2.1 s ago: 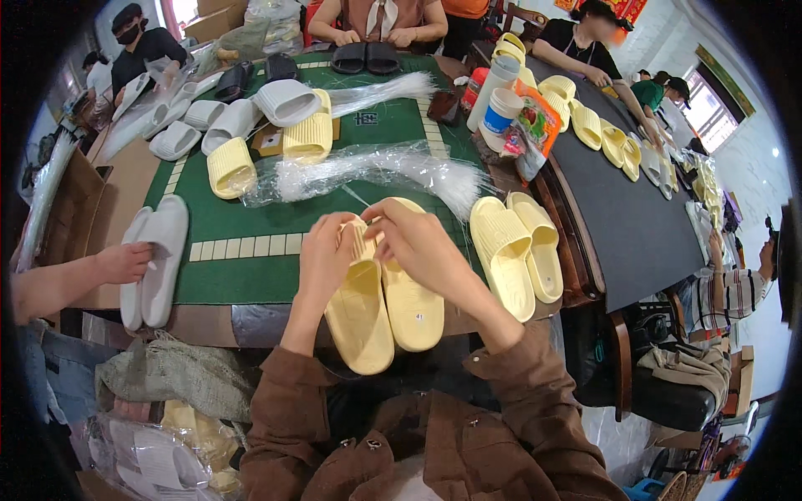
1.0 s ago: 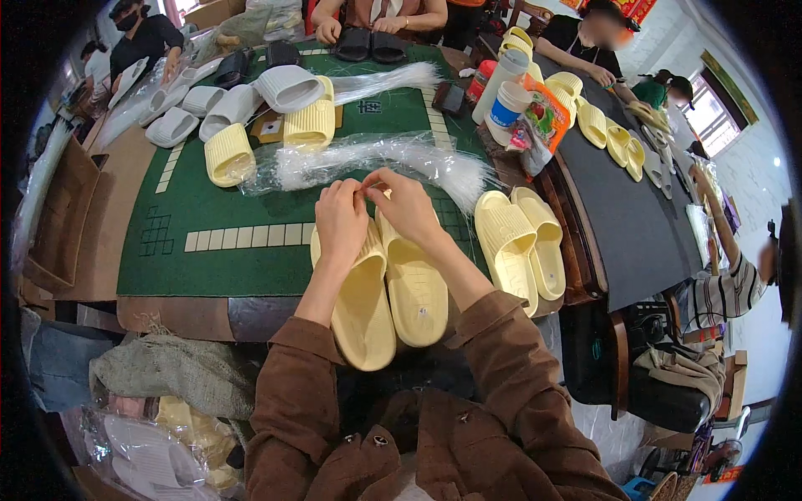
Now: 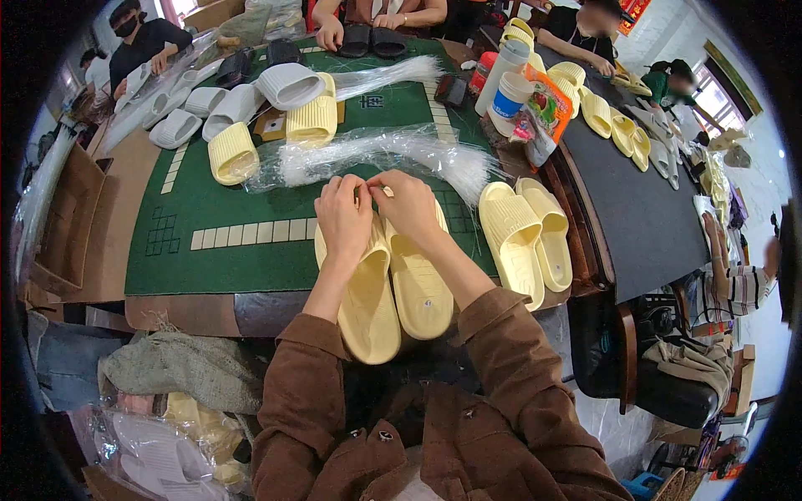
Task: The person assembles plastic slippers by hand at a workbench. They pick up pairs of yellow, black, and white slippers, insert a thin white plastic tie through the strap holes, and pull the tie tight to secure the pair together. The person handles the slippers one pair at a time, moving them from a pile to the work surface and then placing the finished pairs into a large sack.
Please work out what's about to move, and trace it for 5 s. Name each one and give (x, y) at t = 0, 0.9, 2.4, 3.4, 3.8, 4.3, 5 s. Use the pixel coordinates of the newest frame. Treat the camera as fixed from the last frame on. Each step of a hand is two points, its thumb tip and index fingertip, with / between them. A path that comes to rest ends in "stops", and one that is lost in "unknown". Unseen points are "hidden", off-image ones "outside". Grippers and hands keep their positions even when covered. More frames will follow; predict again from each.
yellow slipper: (362, 288) (375, 299) (340, 272) (145, 269) (149, 284) stops
yellow slipper: (420, 267) (419, 269) (398, 264) (176, 254) stops
yellow slipper: (511, 243) (511, 243) (511, 243) (516, 250) (389, 284) stops
yellow slipper: (548, 233) (548, 233) (549, 232) (547, 228) (440, 248) (438, 256) (438, 256)
left hand: (362, 185)/(359, 188) (379, 207)/(378, 198) (361, 293)/(359, 260) (157, 255)/(156, 245) (361, 224)/(357, 200) (387, 249)/(394, 224) (381, 285)/(380, 268)
right hand: (378, 186)/(373, 181) (390, 179)/(383, 177) (549, 239)/(562, 221) (538, 233)/(544, 228) (408, 256)/(417, 240) (435, 278)/(415, 267) (482, 260)/(510, 209)

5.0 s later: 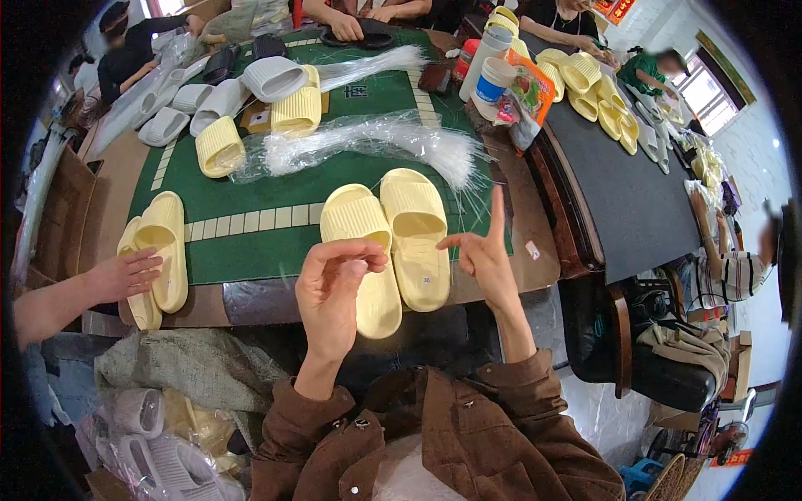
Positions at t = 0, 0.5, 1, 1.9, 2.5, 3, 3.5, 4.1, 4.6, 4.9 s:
left hand: (361, 265)/(360, 247) (369, 284)/(366, 274) (389, 252)/(374, 235) (423, 242)/(383, 239) (414, 240)/(390, 240) (411, 244)/(387, 238) (386, 189)/(382, 176) (390, 175)/(389, 174) (386, 177)/(383, 176) (386, 164)/(383, 163)
right hand: (467, 241)/(493, 190) (445, 270)/(442, 265) (405, 230)/(405, 216) (438, 243)/(424, 226) (389, 186)/(379, 179) (383, 173)/(377, 176) (401, 163)/(389, 163) (413, 152)/(408, 140) (419, 151)/(409, 148) (396, 166)/(395, 154)

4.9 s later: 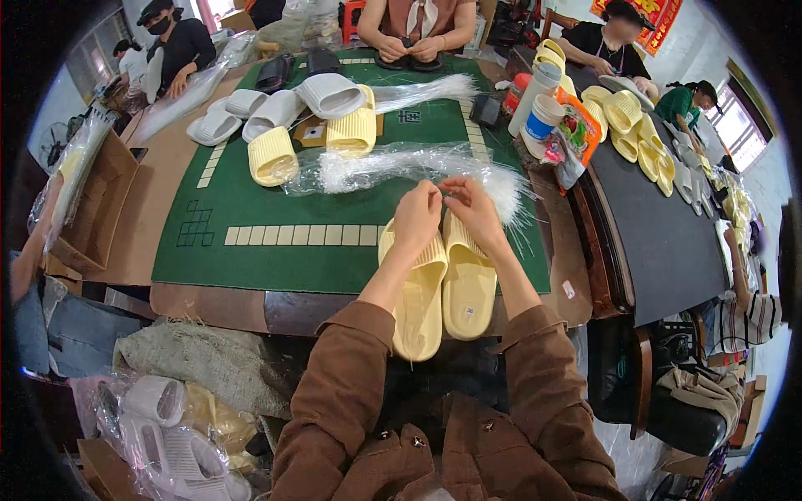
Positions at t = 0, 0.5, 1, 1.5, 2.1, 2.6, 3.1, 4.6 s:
yellow slipper: (414, 284) (415, 282) (416, 285) (416, 285) (419, 286) (451, 286) (419, 278) (177, 286)
yellow slipper: (470, 269) (470, 269) (470, 269) (470, 269) (470, 269) (470, 269) (466, 261) (213, 246)
light grey slipper: hidden hidden hidden hidden hidden (649, 164) (649, 164) (398, 299)
light grey slipper: hidden hidden hidden hidden hidden (654, 124) (654, 124) (482, 259)
thin white plastic tie: (440, 192) (445, 195) (455, 190) (462, 189) hidden hidden hidden hidden
left hand: (438, 194)/(435, 193) (439, 197)/(436, 201) (438, 196)/(437, 199) (436, 203)/(438, 207) (437, 204)/(440, 205) (459, 213)/(465, 203) (486, 326)/(490, 296) (304, 244)/(298, 225)
right hand: (447, 197)/(447, 185) (450, 197)/(452, 191) (476, 184)/(477, 175) (501, 170)/(492, 162) (663, 212)/(653, 202) (507, 294)/(517, 266) (648, 200)/(657, 184) (406, 272)/(419, 258)

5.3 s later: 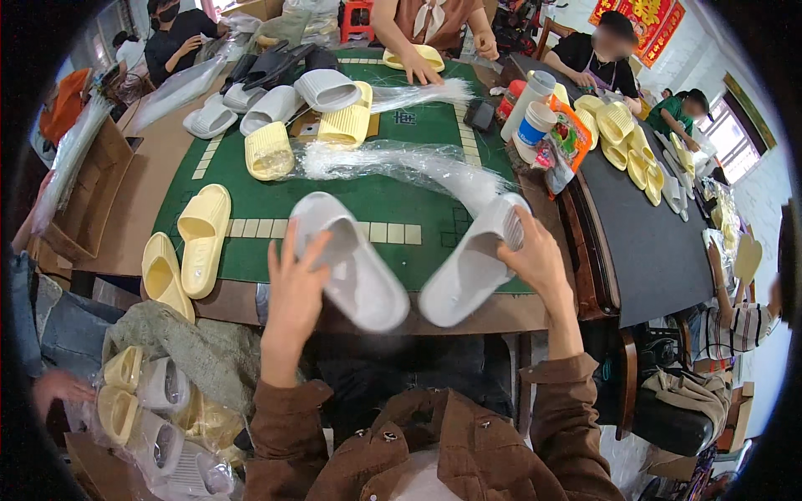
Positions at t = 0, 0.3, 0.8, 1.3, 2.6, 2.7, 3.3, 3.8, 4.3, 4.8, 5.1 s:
light grey slipper: (348, 261) (304, 256) (371, 264) (397, 266) (395, 266) (394, 267) (390, 268) stops
light grey slipper: (475, 261) (447, 266) (432, 272) (459, 274) (455, 272) (455, 272) (451, 279) stops
left hand: (318, 276)/(320, 277) (301, 263)/(299, 248) (379, 279)/(382, 262) (407, 285)/(414, 270) (434, 293)/(409, 242) (436, 296)/(408, 241) (431, 267)/(409, 242) (423, 264)/(404, 243) (426, 273)/(404, 250) stops
right hand: (501, 245)/(519, 209) (463, 256)/(460, 204) (439, 245)/(431, 213) (490, 260)/(473, 239) (452, 263)/(453, 257) (447, 263)/(452, 253) (433, 262)/(435, 263) (453, 298)/(452, 279) (433, 281)/(432, 265) (442, 285)/(438, 262) (442, 205)/(442, 201)

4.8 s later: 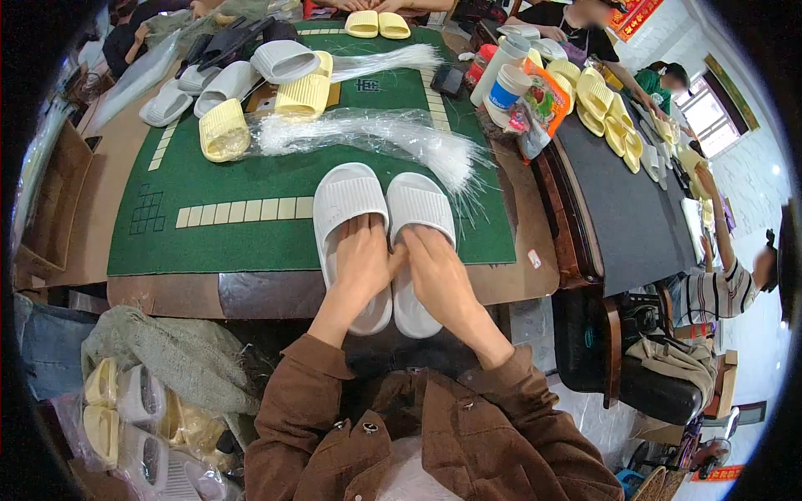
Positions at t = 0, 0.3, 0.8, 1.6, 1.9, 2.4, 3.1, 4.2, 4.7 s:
thin white plastic tie: hidden hidden hidden hidden hidden hidden (371, 146) (385, 155) (382, 163)
left hand: (399, 246)/(374, 222) (402, 248)/(372, 220) (392, 242)/(366, 231) (363, 242)/(362, 231) (375, 255)/(366, 232) (361, 225)/(357, 224) (366, 237)/(360, 234) (374, 165)/(378, 170) (376, 168)/(379, 169)
right hand: (416, 259)/(410, 235) (412, 173)/(412, 169) (372, 165)/(373, 162) (370, 174)/(373, 174) (370, 175)/(374, 175) (383, 161)/(379, 168) (379, 168)/(379, 163) (399, 155)/(394, 149) (390, 164)/(385, 160)

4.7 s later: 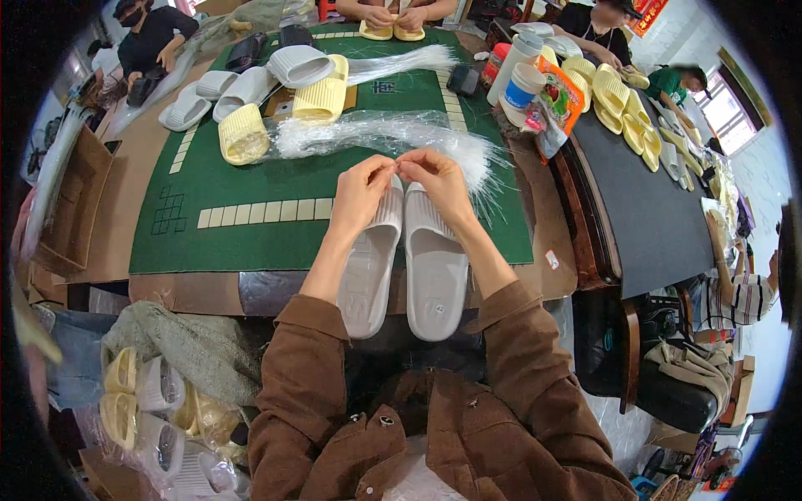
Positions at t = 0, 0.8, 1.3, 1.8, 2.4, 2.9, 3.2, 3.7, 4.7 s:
light grey slipper: (370, 257) (370, 257) (370, 257) (370, 257) (362, 246) (197, 248) (191, 241) (161, 231) hidden
light grey slipper: (436, 259) (436, 259) (436, 259) (436, 259) (428, 246) (235, 208) (228, 203) (195, 214) hidden
yellow slipper: hidden hidden hidden (623, 115) (623, 115) (623, 115) (623, 115) (607, 159) (407, 286)
yellow slipper: hidden hidden hidden (655, 147) (655, 147) (655, 147) (655, 147) (644, 194) (449, 244)
left hand: (391, 169)/(394, 170) (391, 170)/(394, 171) (383, 173)/(386, 175) (384, 169)/(387, 165) (461, 311)/(464, 278) (255, 240)/(262, 209) (247, 226)/(248, 197) (283, 220)/(273, 194) (390, 276)/(397, 233)
right hand: (405, 165)/(400, 161) (404, 165)/(399, 161) (394, 173)/(398, 170) (399, 168)/(404, 162) (653, 489)/(659, 491) (634, 207)/(621, 196) (622, 165)/(626, 149) (601, 211)/(601, 209) (450, 217)/(439, 194)

